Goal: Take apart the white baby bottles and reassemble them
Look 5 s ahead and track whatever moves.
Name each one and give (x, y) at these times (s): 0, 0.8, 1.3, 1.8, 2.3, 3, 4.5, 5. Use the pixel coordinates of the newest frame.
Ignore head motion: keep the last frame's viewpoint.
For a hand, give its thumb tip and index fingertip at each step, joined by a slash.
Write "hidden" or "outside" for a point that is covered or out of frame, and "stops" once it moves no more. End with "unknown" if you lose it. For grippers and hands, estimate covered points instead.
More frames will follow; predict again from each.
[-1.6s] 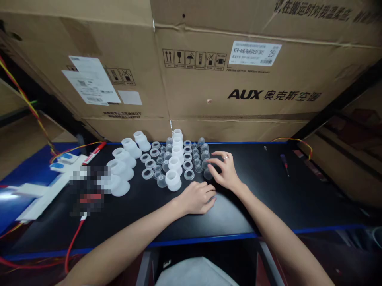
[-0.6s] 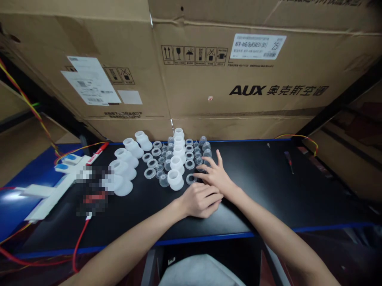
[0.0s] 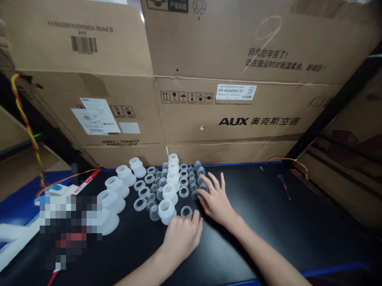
white baby bottle body: (167, 212) (167, 212) (167, 212) (167, 212) (167, 212) (167, 212) (169, 214) (193, 210)
translucent screw ring: (187, 212) (200, 213) (204, 210) (199, 205) (201, 206) (206, 222) (165, 207) (187, 205)
left hand: (197, 219)/(195, 220) (201, 220)/(201, 222) (202, 210)/(201, 204) (194, 203)/(199, 197) (196, 204)/(199, 198) (206, 233)/(206, 212) (170, 212)/(171, 200) (190, 210)/(190, 197)
right hand: (200, 197)/(198, 193) (212, 186)/(208, 179) (211, 188)/(209, 178) (208, 201)/(204, 195) (204, 208)/(204, 205) (202, 219)/(198, 202) (207, 197)/(202, 193) (191, 221)/(194, 202)

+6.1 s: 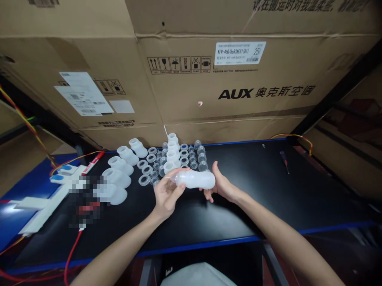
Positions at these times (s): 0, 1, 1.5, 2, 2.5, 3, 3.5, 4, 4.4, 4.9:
white baby bottle body: (200, 180) (193, 177) (195, 179) (187, 193) (189, 185) (189, 185) (188, 188) (197, 190) (238, 153) (240, 153)
translucent screw ring: (181, 179) (173, 174) (178, 173) (193, 179) (199, 178) (199, 177) (199, 181) (203, 180) (241, 147) (242, 146)
clear dome cap: hidden hidden hidden (207, 176) (210, 169) (204, 173) (205, 178) (207, 174) (242, 144) (247, 141)
left hand: (183, 185)/(181, 170) (174, 177)/(174, 163) (177, 178)/(179, 165) (195, 189)/(190, 173) (200, 186)/(198, 173) (198, 187)/(193, 175) (198, 191)/(195, 181) (200, 188)/(198, 176) (201, 190)/(202, 180) (201, 190)/(201, 181)
right hand: (214, 161)/(196, 184) (204, 184)/(200, 173) (205, 170)/(203, 191) (201, 179)/(205, 178) (213, 161)/(215, 159) (203, 181)/(200, 168) (201, 190)/(200, 177) (206, 181)/(203, 166) (237, 145)/(242, 135) (230, 150)/(232, 142)

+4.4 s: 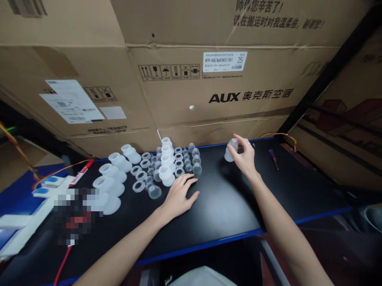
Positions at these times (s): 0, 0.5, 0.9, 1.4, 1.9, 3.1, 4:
translucent screw ring: (180, 172) (179, 173) (196, 187) (197, 190) (194, 182) (190, 182) (193, 191)
left hand: (197, 191)/(198, 180) (197, 191)/(197, 182) (197, 191)/(200, 181) (200, 193)/(201, 184) (195, 187)/(195, 176) (195, 188)/(196, 178) (198, 202)/(197, 184)
right hand: (229, 145)/(233, 135) (223, 149)/(224, 142) (201, 167)/(199, 163) (189, 167)/(188, 166) (204, 162)/(201, 155) (192, 183)/(192, 175) (187, 191)/(181, 183)

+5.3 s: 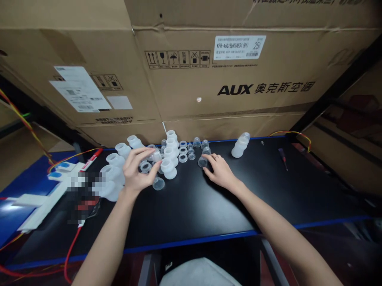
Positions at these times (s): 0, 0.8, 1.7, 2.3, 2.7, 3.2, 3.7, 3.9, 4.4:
white baby bottle body: (169, 168) (177, 175) (194, 186) (187, 174) (190, 174) (191, 170) (192, 173) (190, 171) (189, 175)
translucent screw ring: (155, 157) (173, 170) (193, 180) (172, 163) (173, 164) stops
left hand: (160, 161)/(155, 151) (176, 173)/(180, 163) (196, 186)/(198, 170) (175, 162)/(172, 157) (173, 167)/(174, 157) (176, 167)/(172, 157) (177, 172)/(173, 160) (176, 170)/(172, 159) (176, 168)/(176, 159)
right hand: (205, 168)/(202, 157) (204, 171)/(200, 157) (200, 167)/(199, 161) (188, 200)/(187, 172) (195, 180)/(192, 170) (197, 184)/(198, 166) (205, 168)/(199, 160) (195, 185)/(196, 167) (199, 172)/(194, 166)

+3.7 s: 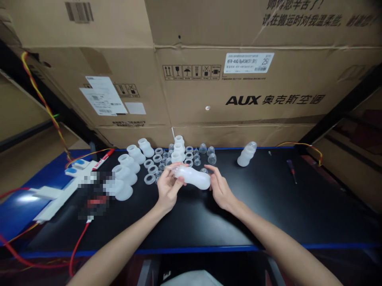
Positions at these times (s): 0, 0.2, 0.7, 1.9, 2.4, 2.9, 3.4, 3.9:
white baby bottle body: (197, 179) (196, 177) (195, 181) (183, 191) (190, 195) (190, 200) (212, 174) (233, 158)
translucent screw ring: (181, 172) (180, 171) (182, 170) (188, 174) (200, 179) (200, 185) (217, 166) (236, 150)
clear dome cap: (204, 172) hidden hidden (210, 162) (204, 174) (203, 181) (220, 162) (238, 146)
left hand: (183, 177)/(179, 165) (182, 175)/(179, 164) (183, 173)/(182, 164) (187, 174)/(187, 178) (195, 178)/(199, 186) (197, 178)/(200, 187) (199, 182)/(199, 176) (194, 176)/(187, 163)
right hand: (210, 175)/(204, 166) (200, 191)/(201, 173) (205, 178)/(200, 173) (213, 166)/(214, 157) (207, 179)/(203, 166) (201, 187)/(200, 178) (217, 166)/(216, 160) (236, 152)/(243, 145)

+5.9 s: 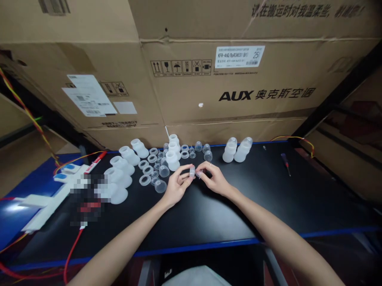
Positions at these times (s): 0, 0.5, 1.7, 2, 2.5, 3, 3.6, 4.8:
white baby bottle body: (173, 160) (173, 160) (173, 162) (179, 166) (195, 169) (192, 172) (192, 170) (191, 184)
translucent screw ring: (192, 172) (199, 185) (169, 156) (177, 161) (180, 165) (175, 165) (175, 166) (200, 180)
left hand: (193, 177)/(193, 166) (199, 190)/(201, 178) (173, 157)/(167, 146) (180, 163)/(177, 155) (181, 169)/(178, 160) (174, 168)/(173, 160) (174, 169)/(171, 160) (196, 188)/(199, 176)
right hand: (198, 172)/(197, 174) (195, 184)/(195, 171) (197, 176)/(194, 173) (196, 177)/(194, 171) (200, 174)/(200, 164) (205, 164)/(196, 167) (206, 166)/(193, 172) (207, 166)/(204, 151)

